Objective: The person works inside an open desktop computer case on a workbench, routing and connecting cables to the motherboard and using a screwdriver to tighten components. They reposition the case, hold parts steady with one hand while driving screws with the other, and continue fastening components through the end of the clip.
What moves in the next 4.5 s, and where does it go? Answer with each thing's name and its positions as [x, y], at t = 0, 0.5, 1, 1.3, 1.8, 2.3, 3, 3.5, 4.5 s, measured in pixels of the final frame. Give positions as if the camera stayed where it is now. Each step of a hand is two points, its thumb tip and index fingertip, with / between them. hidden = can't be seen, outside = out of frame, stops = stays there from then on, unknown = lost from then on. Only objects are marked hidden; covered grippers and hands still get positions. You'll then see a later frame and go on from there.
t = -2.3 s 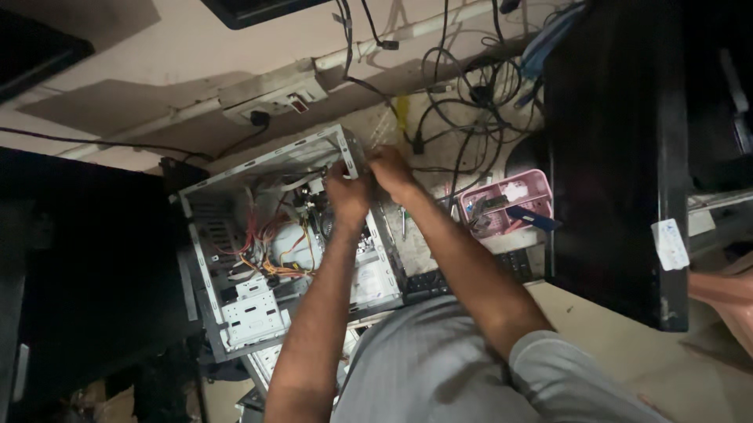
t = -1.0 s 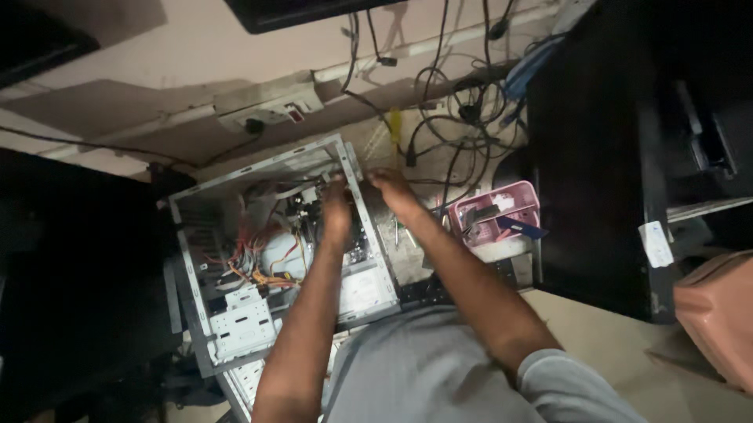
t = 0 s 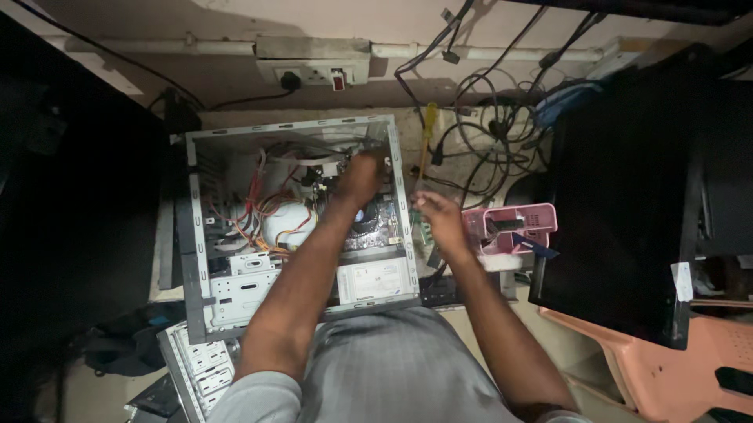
yellow screwdriver: [426, 141] [426, 141] [426, 141] [426, 141] [426, 141] [426, 141] [426, 141] [434, 122] [525, 157]
bundle of multicolored power cables: [268, 200] [274, 194] [265, 197] [266, 200] [270, 196] [265, 196] [265, 199] [263, 200] [252, 192]
left hand: [385, 163]/[397, 145] [360, 156]/[357, 142] [250, 195]/[255, 187] [259, 230]/[264, 224] [316, 200]/[315, 190] [269, 223]/[267, 221] [268, 219]/[277, 200] [273, 212]/[278, 200] [289, 175]/[287, 171]
right hand: [414, 193]/[410, 185] [385, 244]/[398, 213] [380, 245]/[385, 218] [390, 236]/[390, 211] [440, 222]/[437, 211] [400, 231]/[411, 226] [420, 161]/[432, 150] [417, 139]/[423, 120] [498, 171]/[567, 157]

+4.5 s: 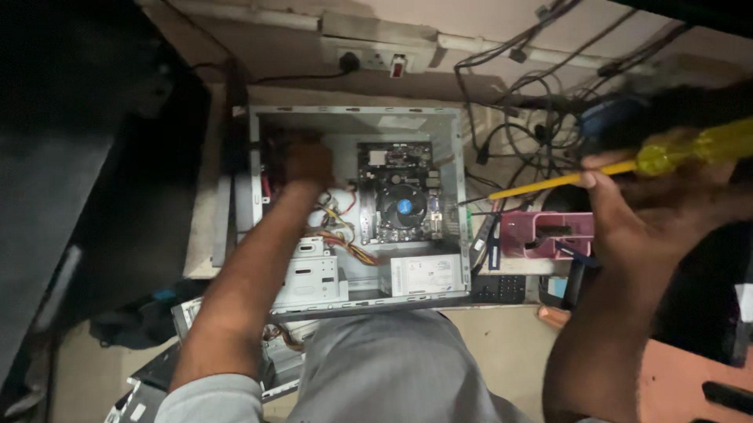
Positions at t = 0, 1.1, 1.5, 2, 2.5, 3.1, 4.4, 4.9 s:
yellow screwdriver: [624, 167] [463, 120] [464, 120] [463, 119] [465, 124] [472, 119] [476, 118] [464, 122]
left hand: [330, 159]/[327, 155] [443, 145]/[452, 129] [438, 145]/[443, 136] [436, 145]/[445, 130] [420, 151]/[435, 137] [429, 153]/[437, 138] [470, 129]/[477, 122] [463, 132]/[466, 123]
right hand: [598, 179]/[720, 174] [462, 116]/[498, 72] [462, 121]/[494, 75] [459, 107]/[491, 76] [466, 107]/[488, 114] [489, 125]/[486, 114] [483, 112]/[479, 112] [481, 118]/[487, 94]

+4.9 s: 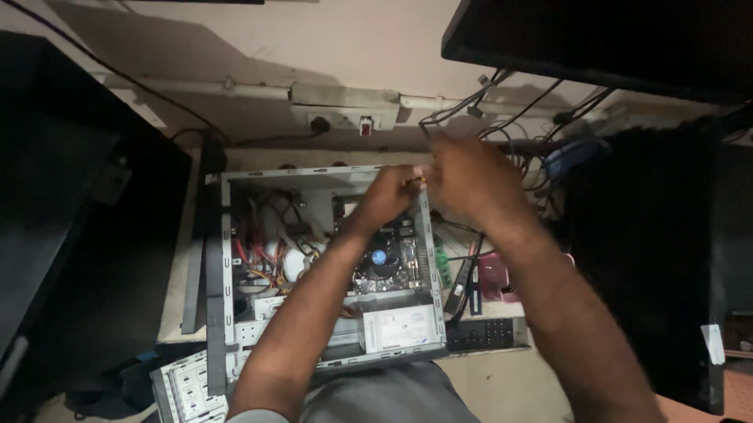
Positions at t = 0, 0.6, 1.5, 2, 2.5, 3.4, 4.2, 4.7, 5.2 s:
yellow screwdriver: [421, 180] [426, 182] [429, 182] [475, 192] [687, 260] [608, 215] [336, 179] [343, 175] [349, 178]
left hand: [426, 186]/[428, 177] [424, 185]/[432, 177] [397, 201]/[395, 199] [403, 211]/[397, 203] [471, 193]/[472, 187] [380, 201]/[394, 175] [338, 196]/[348, 186] [345, 194]/[338, 188] [336, 192]/[331, 192]
right hand: [435, 176]/[439, 154] [431, 187]/[432, 177] [421, 188]/[430, 159] [485, 202]/[492, 173] [748, 318]/outside [681, 252]/[704, 245] [339, 163]/[341, 140] [349, 156]/[356, 134] [356, 159]/[361, 138]

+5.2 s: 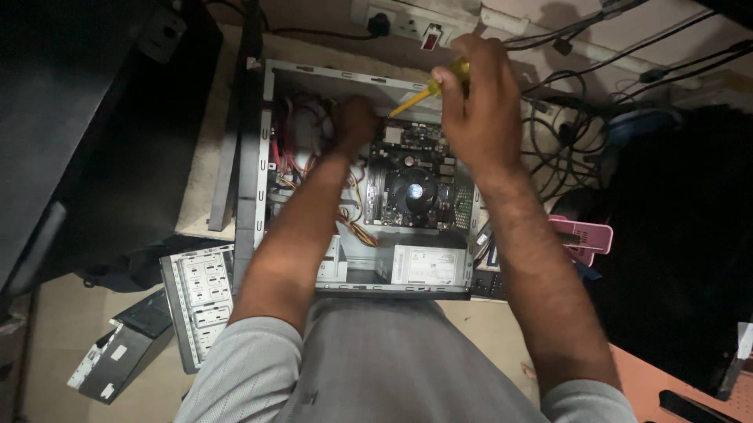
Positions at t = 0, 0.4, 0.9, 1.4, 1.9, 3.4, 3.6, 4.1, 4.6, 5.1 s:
yellow screwdriver: [426, 93] [425, 91] [432, 95] [496, 111] [532, 146] [430, 141] [428, 141] [428, 141] [404, 131] [405, 123]
left hand: [376, 112]/[370, 110] [380, 117]/[378, 110] [376, 115]/[380, 110] [379, 123]/[374, 116] [379, 120]/[372, 114] [370, 137]/[364, 136] [368, 142]/[364, 141] [368, 137]/[363, 134] [377, 140]/[369, 143] [379, 135]/[374, 134]
right hand: [440, 71]/[456, 44] [439, 69]/[454, 44] [453, 74]/[471, 52] [544, 97]/[564, 85] [587, 142]/[608, 137] [454, 133]/[467, 120] [453, 136]/[466, 126] [456, 134]/[467, 124] [414, 117]/[430, 116] [423, 102]/[433, 89]

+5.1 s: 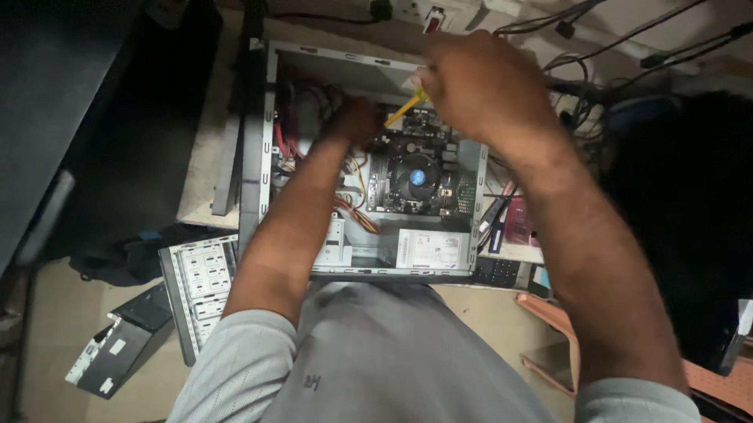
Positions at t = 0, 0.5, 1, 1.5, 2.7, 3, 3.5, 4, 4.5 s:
yellow screwdriver: [412, 102] [409, 103] [412, 106] [413, 108] [441, 124] [481, 125] outside outside [713, 192]
left hand: [380, 123]/[376, 121] [400, 119]/[395, 111] [409, 122]/[408, 102] [407, 119]/[410, 106] [373, 137]/[379, 128] [375, 138]/[373, 127] [515, 145]/[522, 136] [495, 131]/[482, 126] [501, 142]/[530, 127]
right hand: [431, 81]/[440, 67] [419, 94]/[421, 66] [415, 91]/[433, 75] [420, 100]/[426, 89] [450, 107]/[465, 90] [495, 108]/[514, 92] outside outside outside

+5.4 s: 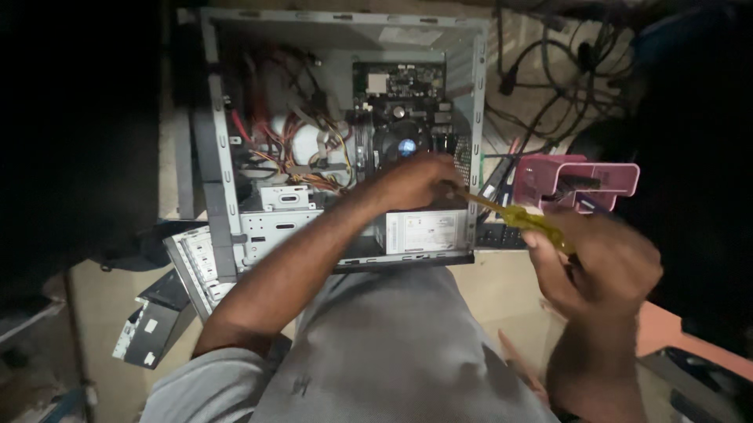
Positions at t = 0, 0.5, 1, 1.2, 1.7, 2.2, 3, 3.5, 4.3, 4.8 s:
yellow screwdriver: [508, 214] [500, 236] [490, 230] [487, 226] [494, 228] [491, 231] [488, 230] [490, 230] [485, 224] [496, 214]
left hand: [448, 192]/[458, 186] [416, 126]/[416, 123] [409, 120]/[406, 117] [410, 124]/[405, 123] [413, 126]/[410, 122] [418, 131]/[419, 124] [429, 197]/[457, 199] [430, 193]/[454, 184] [436, 177]/[456, 163] [446, 170]/[459, 165]
right hand: [535, 227]/[547, 217] [534, 266]/[548, 261] [522, 253]/[537, 246] [516, 246]/[531, 241] [520, 246]/[536, 242] [511, 253]/[525, 248] [514, 250]/[529, 247] [514, 250]/[529, 246] [505, 239]/[516, 237] [535, 259]/[522, 235]

